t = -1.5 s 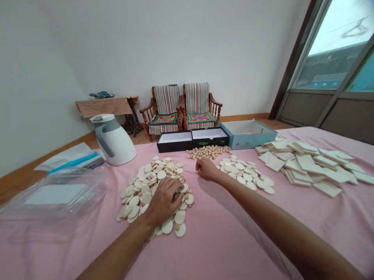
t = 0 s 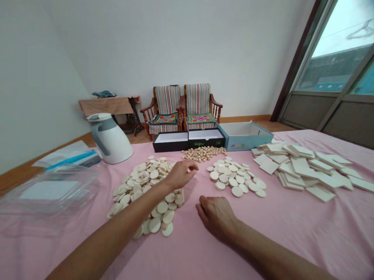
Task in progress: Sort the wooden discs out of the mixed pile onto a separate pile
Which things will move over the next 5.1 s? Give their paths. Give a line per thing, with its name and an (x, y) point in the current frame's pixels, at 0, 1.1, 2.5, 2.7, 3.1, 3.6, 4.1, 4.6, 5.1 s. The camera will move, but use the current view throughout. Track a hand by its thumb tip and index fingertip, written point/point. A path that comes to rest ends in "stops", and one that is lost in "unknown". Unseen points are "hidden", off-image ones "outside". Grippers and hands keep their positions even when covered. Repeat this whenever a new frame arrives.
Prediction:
left hand: (194, 172)/(199, 171) (189, 176)/(192, 173) (170, 190)/(175, 189) stops
right hand: (199, 204)/(203, 210) (199, 205)/(204, 210) (188, 176)/(185, 178) (181, 186)/(180, 186) (186, 185)/(184, 184) (183, 183)/(179, 184) (182, 187)/(177, 187) (185, 163)/(183, 162) (188, 161)/(185, 161)

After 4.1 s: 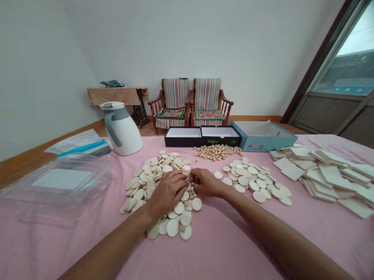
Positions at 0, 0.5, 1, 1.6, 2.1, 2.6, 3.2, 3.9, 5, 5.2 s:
right hand: (198, 186)/(192, 185) (199, 160)/(196, 159) (201, 158)/(198, 158) (196, 171)/(192, 172) (196, 177)/(191, 176) (204, 159)/(199, 157) (195, 181)/(188, 177) (204, 162)/(200, 164) (204, 161)/(201, 162) (203, 199)/(197, 193)

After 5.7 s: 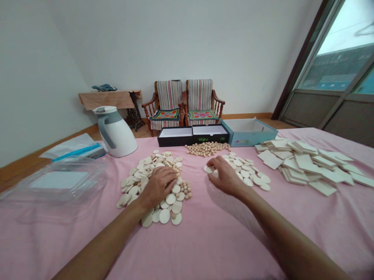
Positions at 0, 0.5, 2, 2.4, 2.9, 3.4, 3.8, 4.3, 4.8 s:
left hand: (177, 180)/(181, 178) (176, 193)/(180, 189) (191, 192)/(191, 197) (193, 158)/(198, 155) (201, 184)/(205, 187) (193, 162)/(196, 161) (190, 186)/(191, 186) (191, 171)/(193, 171) (193, 176)/(196, 175)
right hand: (212, 175)/(209, 169) (199, 188)/(195, 185) (214, 189)/(212, 191) stops

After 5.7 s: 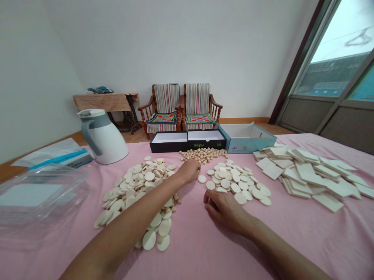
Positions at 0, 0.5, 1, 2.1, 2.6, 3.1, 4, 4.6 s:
left hand: (197, 170)/(199, 174) (188, 171)/(191, 172) (182, 193)/(186, 195) (176, 190)/(180, 186) (184, 182)/(190, 182) (173, 191)/(178, 193) (177, 193)/(183, 192) (183, 184)/(186, 185)
right hand: (210, 205)/(208, 206) (211, 205)/(208, 206) (211, 206)/(208, 207) (219, 215)/(229, 223) (218, 211)/(227, 221) stops

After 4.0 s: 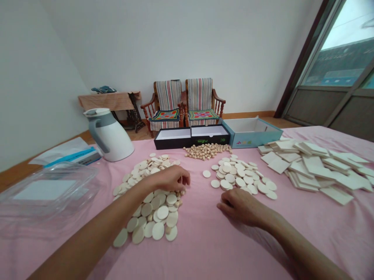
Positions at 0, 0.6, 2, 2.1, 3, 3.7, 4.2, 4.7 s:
left hand: (182, 187)/(188, 186) (188, 179)/(191, 180) (186, 165)/(190, 164) (184, 178)/(188, 178) (186, 158)/(191, 155) (185, 173)/(188, 173) (179, 161)/(181, 163) (172, 163)/(175, 167)

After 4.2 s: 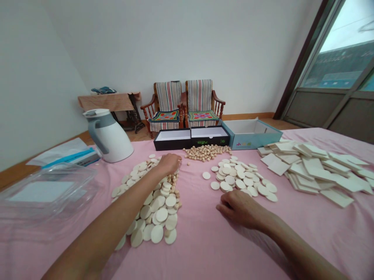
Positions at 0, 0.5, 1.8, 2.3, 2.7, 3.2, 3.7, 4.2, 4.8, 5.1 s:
small wooden bead: hidden (184, 179) (184, 179) (184, 179) (184, 179) (184, 179) (193, 167) hidden hidden hidden
left hand: (178, 163)/(180, 165) (171, 165)/(175, 168) (166, 163)/(162, 167) (166, 167)/(165, 170) (181, 176)/(183, 176) (178, 176)/(180, 177) (188, 170)/(192, 171) (186, 184)/(189, 183) (182, 152)/(186, 149) (171, 159)/(173, 157)

